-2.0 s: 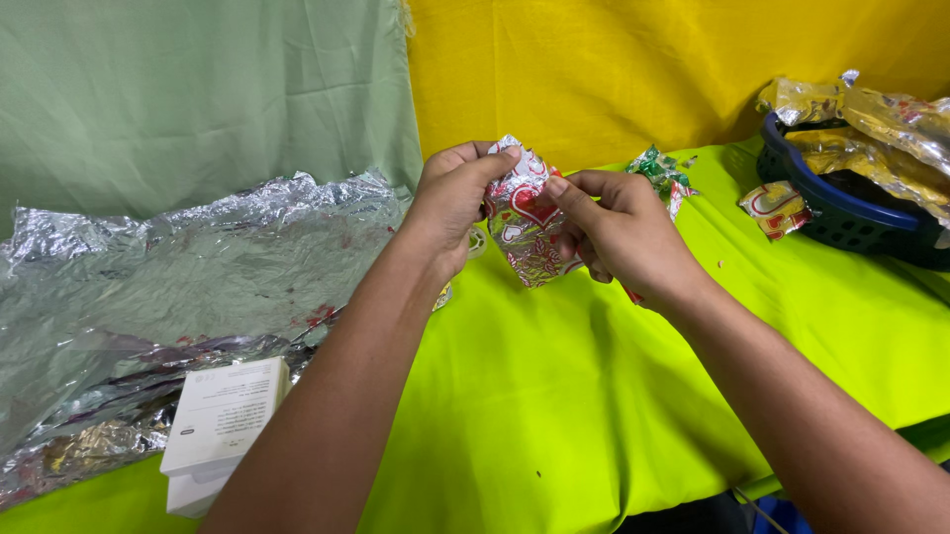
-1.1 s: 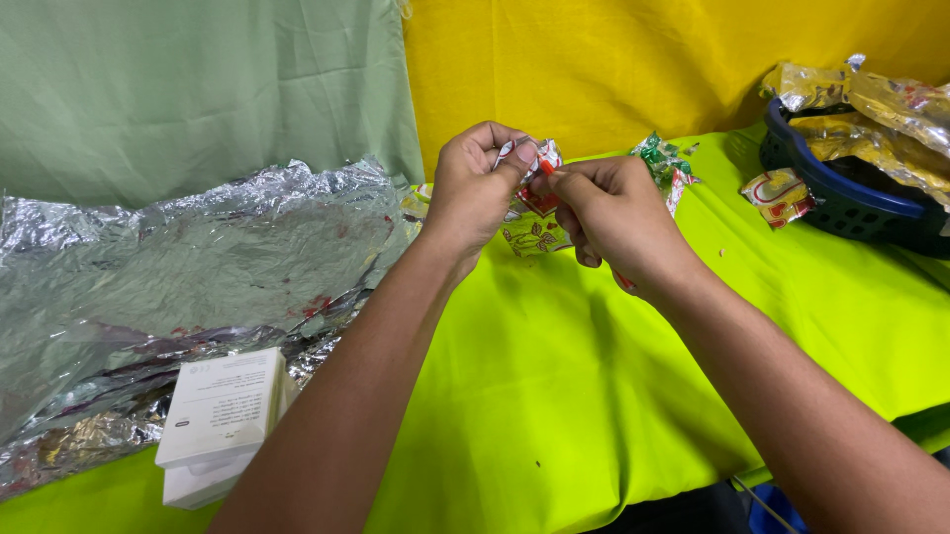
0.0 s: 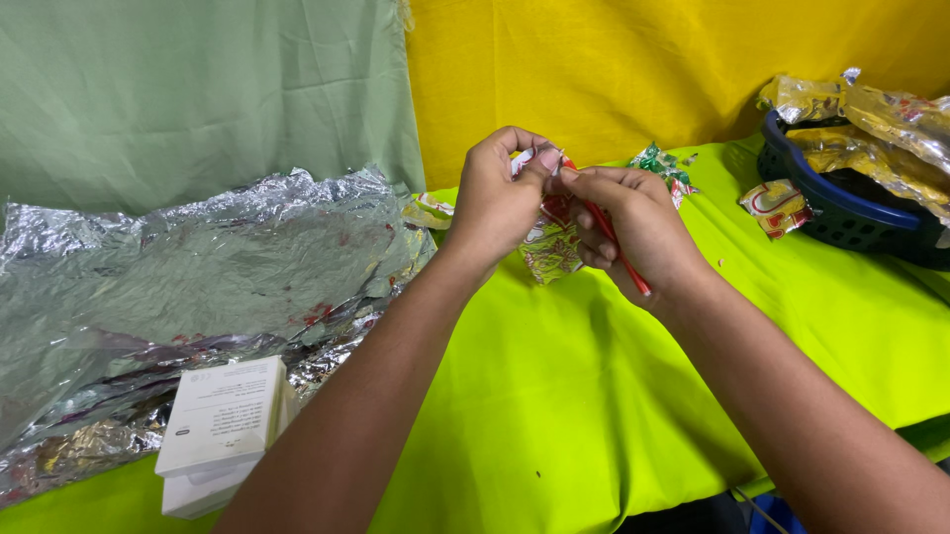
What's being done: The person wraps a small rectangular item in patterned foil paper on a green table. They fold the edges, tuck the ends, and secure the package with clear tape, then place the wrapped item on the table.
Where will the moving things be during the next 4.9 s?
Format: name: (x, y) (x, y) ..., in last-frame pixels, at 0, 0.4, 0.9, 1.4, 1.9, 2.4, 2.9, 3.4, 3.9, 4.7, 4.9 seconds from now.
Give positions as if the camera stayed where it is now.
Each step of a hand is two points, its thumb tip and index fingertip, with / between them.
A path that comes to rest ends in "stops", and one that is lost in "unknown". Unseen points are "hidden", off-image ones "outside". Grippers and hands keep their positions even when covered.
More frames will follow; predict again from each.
small item wrapped in heart-patterned foil: (549, 223) (544, 239) (557, 228) (568, 235) (585, 238) (572, 221) (579, 224) (587, 234) (581, 235) (610, 212) (602, 208)
red pencil: (609, 231) (616, 226) (622, 210) (635, 203) (644, 205) (633, 201) (640, 203) (638, 199) (637, 198) (686, 192) (688, 192)
left hand: (554, 151)/(554, 155) (544, 162)/(541, 162) (556, 157)/(555, 163) (559, 156)/(562, 171) (577, 184)/(569, 198) (570, 166)/(567, 183) (577, 160)/(568, 174) (577, 163)/(567, 188) (567, 145)/(561, 173) (569, 198)/(520, 152) (586, 245)/(586, 207)
right hand: (573, 172)/(557, 197) (581, 173)/(545, 192) (608, 153)/(578, 170) (569, 195)/(570, 195) (576, 206)/(581, 214) (579, 192)/(583, 191) (572, 203)/(580, 200) (572, 192)/(574, 202) (571, 197)/(580, 200) (625, 159)/(622, 173) (628, 167)/(628, 156)

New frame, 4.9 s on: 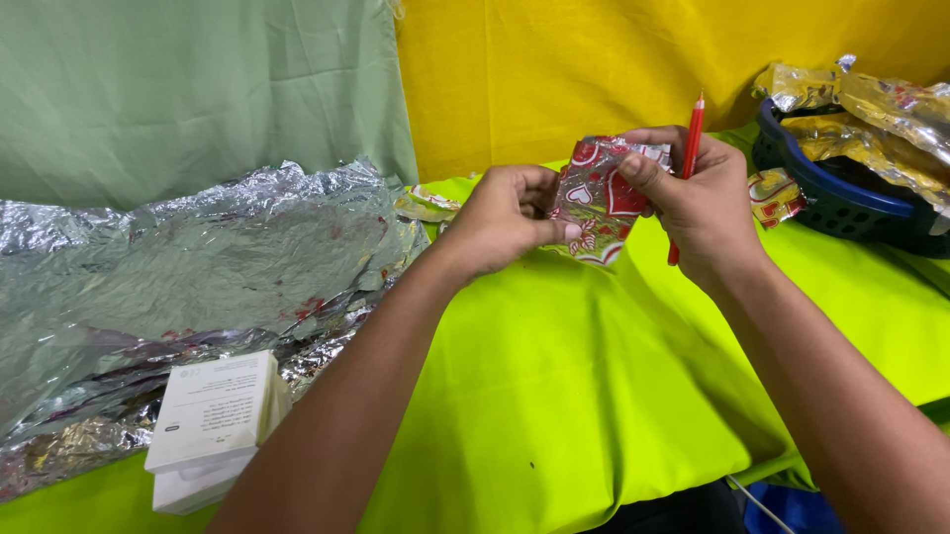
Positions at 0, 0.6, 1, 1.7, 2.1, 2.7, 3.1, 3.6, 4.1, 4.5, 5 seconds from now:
small item wrapped in heart-patterned foil: (600, 199) (475, 114) (478, 137) (510, 164) (536, 192) (541, 213) (522, 195) (527, 194) (527, 195) (515, 197) (478, 195)
red pencil: (686, 179) (540, 231) (639, 160) (612, 251) stops
small silver and red foil scrap: hidden (482, 275) (593, 182) hidden hidden hidden hidden hidden hidden hidden (633, 176)
left hand: (583, 236)/(583, 198) (480, 155)/(456, 143) (485, 179)/(462, 170) (495, 202)/(467, 191) (516, 233)/(489, 205) (570, 252)/(515, 167) (535, 216)/(492, 156) (525, 224)/(502, 148) (531, 214)/(505, 159) (507, 212)/(486, 158) (480, 201)/(450, 142)
right hand: (626, 156)/(625, 145) (494, 268)/(503, 225) (606, 175)/(614, 172) (593, 169)/(591, 166) (560, 171)/(554, 174) (584, 154)/(578, 146) (545, 200)/(537, 170) (546, 238)/(552, 205) (550, 228)/(551, 223) (534, 201)/(536, 184) (498, 261)/(512, 142)

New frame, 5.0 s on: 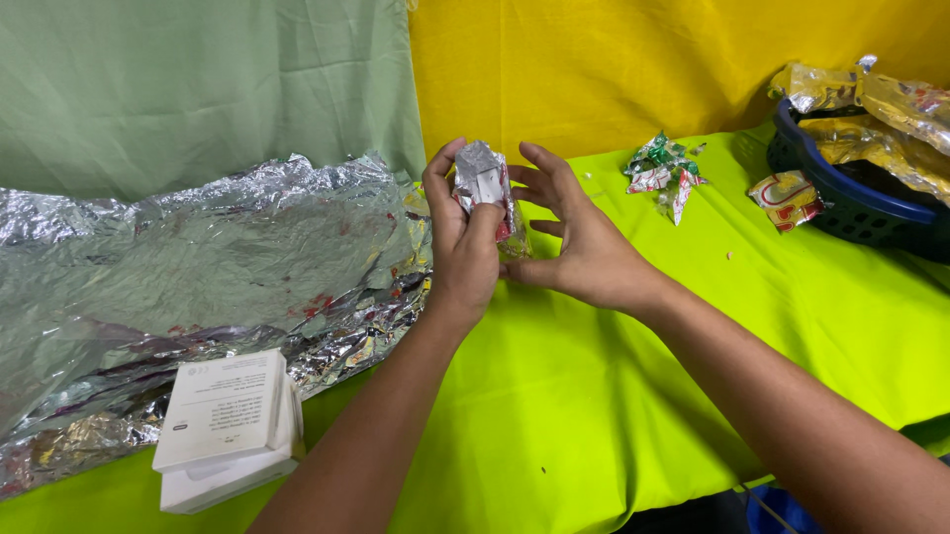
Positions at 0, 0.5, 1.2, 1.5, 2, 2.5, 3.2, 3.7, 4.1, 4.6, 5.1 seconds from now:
small item wrapped in heart-patterned foil: (488, 199) (532, 178) (530, 172) (544, 185) (531, 183) (465, 165) (494, 174) (491, 173) (495, 174) stops
left hand: (490, 205)/(461, 144) (526, 192)/(512, 180) (522, 192)/(483, 183) (545, 212)/(494, 184) (522, 194)/(492, 158) (464, 173)/(438, 174) (490, 184)/(463, 184) (487, 183)/(458, 184) (490, 185)/(460, 185) stops
right hand: (508, 267)/(524, 146) (520, 231)/(543, 153) (566, 189)/(562, 119) (553, 189)/(545, 155) (532, 185)/(529, 142) (550, 201)/(553, 205) (549, 237)/(548, 232) (559, 234)/(556, 227) (537, 272)/(533, 259) (540, 266)/(542, 255) (544, 260)/(546, 248)

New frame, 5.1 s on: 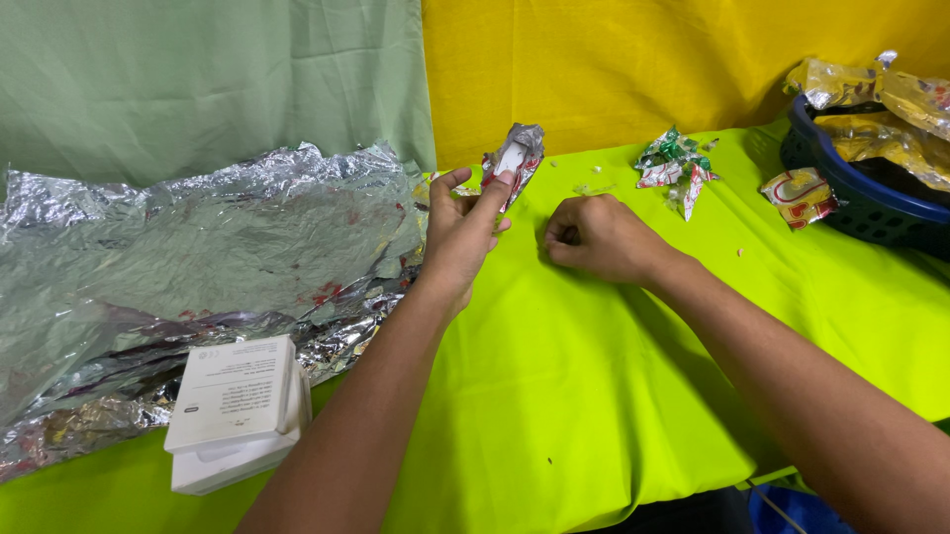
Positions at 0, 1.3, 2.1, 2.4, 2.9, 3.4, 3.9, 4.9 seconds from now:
strip of clear tape: hidden hidden (587, 157) (577, 154) (503, 179) (498, 169) (498, 155) hidden
left hand: (506, 179)/(468, 175) (494, 177)/(466, 176) (492, 175)/(464, 181) (492, 177)/(465, 181) (494, 183)/(466, 179) (501, 177)/(467, 186) (494, 174)/(469, 186) (488, 175)/(487, 174)
right hand: (553, 251)/(556, 239) (604, 132)/(599, 145) (615, 134)/(609, 119) (616, 117)/(599, 121) (535, 167)/(537, 144) (511, 167)/(517, 115) (509, 167)/(518, 96) (510, 173)/(545, 77)

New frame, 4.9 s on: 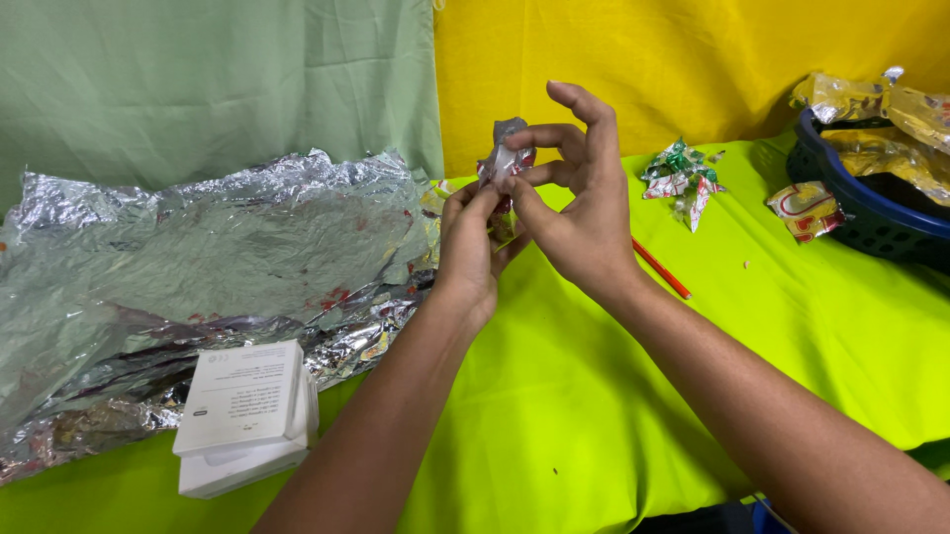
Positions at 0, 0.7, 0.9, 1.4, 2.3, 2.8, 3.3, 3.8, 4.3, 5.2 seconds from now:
small item wrapped in heart-patterned foil: (506, 172) (503, 170) (508, 163) (501, 163) (500, 172) (509, 171) (513, 178) (526, 171) (534, 176) (529, 168)
left hand: (495, 184)/(494, 183) (487, 179)/(485, 178) (494, 178)/(478, 173) (498, 181)/(467, 173) (509, 189)/(462, 166) (495, 189)/(463, 180) (502, 192)/(471, 185) (513, 196)/(483, 185) (518, 200)/(484, 181) (516, 195)/(506, 186)
right hand: (517, 183)/(554, 89) (518, 172)/(552, 98) (523, 165)/(558, 95) (518, 176)/(551, 97) (526, 180)/(529, 109) (525, 184)/(502, 96) (530, 184)/(515, 116) (526, 178)/(553, 113) (534, 172)/(528, 151) (529, 183)/(526, 153)

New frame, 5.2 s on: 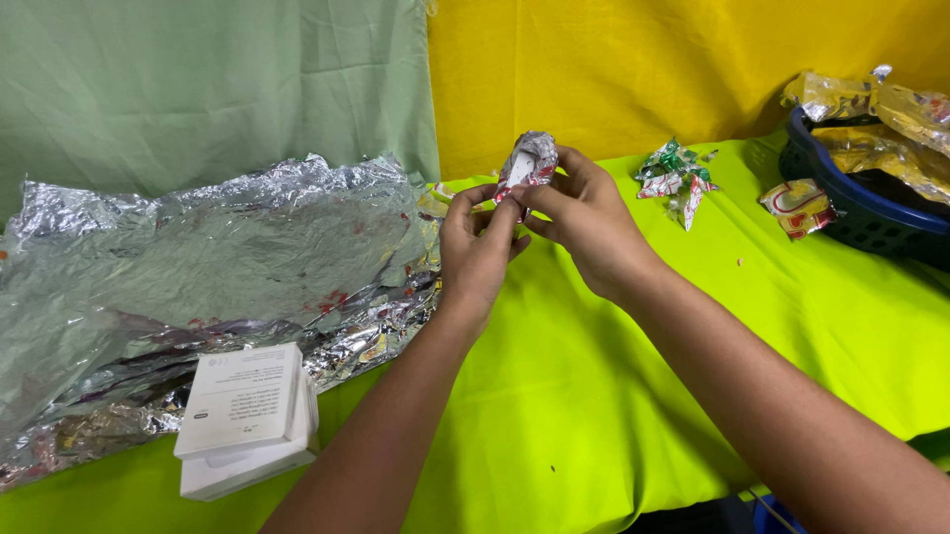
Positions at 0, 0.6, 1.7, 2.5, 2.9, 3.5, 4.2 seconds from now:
small item wrapped in heart-patterned foil: (525, 172) (513, 189) (504, 187) (518, 214) (535, 204) (539, 206) (563, 214)
left hand: (513, 199)/(503, 189) (512, 200)/(498, 214) (506, 197)/(499, 220) (493, 193)/(487, 234) (519, 195)/(495, 169) (564, 235)/(535, 181) (584, 271)/(528, 163)
right hand: (525, 187)/(522, 157) (534, 194)/(540, 204) (521, 200)/(527, 204) (529, 275)/(527, 184) (537, 260)/(538, 185) (552, 270)/(554, 185) (568, 210)/(567, 159)

